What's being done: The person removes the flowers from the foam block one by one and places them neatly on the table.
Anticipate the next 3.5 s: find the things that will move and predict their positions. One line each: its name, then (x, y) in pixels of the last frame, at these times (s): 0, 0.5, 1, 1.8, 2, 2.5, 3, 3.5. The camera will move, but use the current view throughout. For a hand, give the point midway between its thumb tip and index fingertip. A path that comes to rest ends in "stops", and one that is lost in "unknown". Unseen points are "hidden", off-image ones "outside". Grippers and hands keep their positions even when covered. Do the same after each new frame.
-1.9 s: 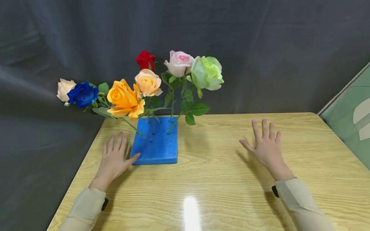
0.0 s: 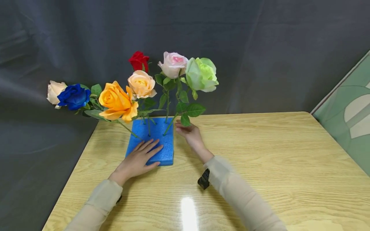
light green rose: (193, 92) (193, 92) (195, 95) (212, 90) (222, 84) (243, 73) (273, 80) (297, 91)
right hand: (181, 125) (176, 123) (175, 123) (187, 116) (197, 114) (223, 108) (260, 114) (293, 123)

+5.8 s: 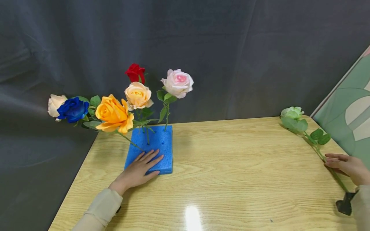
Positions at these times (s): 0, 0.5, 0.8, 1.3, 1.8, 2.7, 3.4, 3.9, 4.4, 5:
pale pink rose: (172, 96) (172, 96) (172, 96) (172, 96) (172, 96) (172, 96) (172, 96) (172, 96) (174, 98) (186, 96)

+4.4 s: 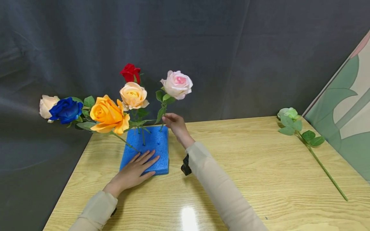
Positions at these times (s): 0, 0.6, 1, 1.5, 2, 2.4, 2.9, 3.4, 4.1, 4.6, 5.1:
pale pink rose: (170, 98) (182, 97) (184, 96) (184, 96) (185, 94) (186, 94) (188, 93) (217, 78) (236, 81) (248, 88) (259, 96)
right hand: (167, 117) (172, 115) (173, 115) (173, 114) (174, 113) (175, 113) (176, 110) (198, 100) (226, 109) (243, 114) (258, 121)

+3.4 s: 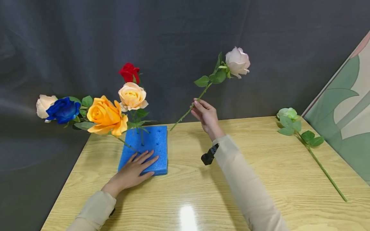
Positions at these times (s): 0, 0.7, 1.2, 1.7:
pale pink rose: (217, 78) (236, 81) (248, 89) (259, 97)
right hand: (198, 100) (226, 109) (243, 115) (258, 122)

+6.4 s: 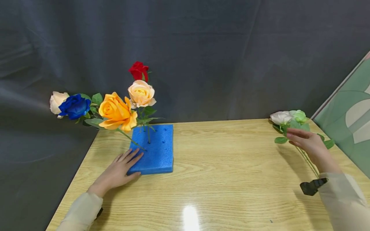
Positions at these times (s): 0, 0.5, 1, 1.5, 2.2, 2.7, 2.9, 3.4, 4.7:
orange rose: (122, 117) (122, 117) (122, 117) (122, 117) (122, 117) (122, 117) (122, 117) (122, 117) (181, 100)
left hand: (146, 163) (148, 162) (149, 162) (151, 162) (155, 161) unknown
right hand: (291, 133) (255, 128) (223, 127) (204, 125) (184, 122) (173, 124) (169, 124) (159, 124) (172, 119)

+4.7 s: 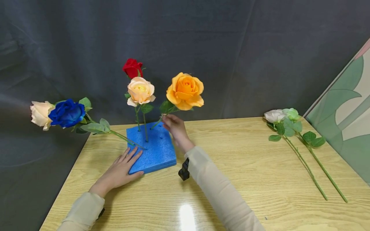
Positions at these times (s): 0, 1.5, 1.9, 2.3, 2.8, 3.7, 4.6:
orange rose: (178, 101) (188, 100) (190, 99) (191, 98) (219, 94) (258, 98) (264, 102)
right hand: (167, 118) (172, 117) (173, 115) (175, 114) (195, 106) (231, 113) (253, 120)

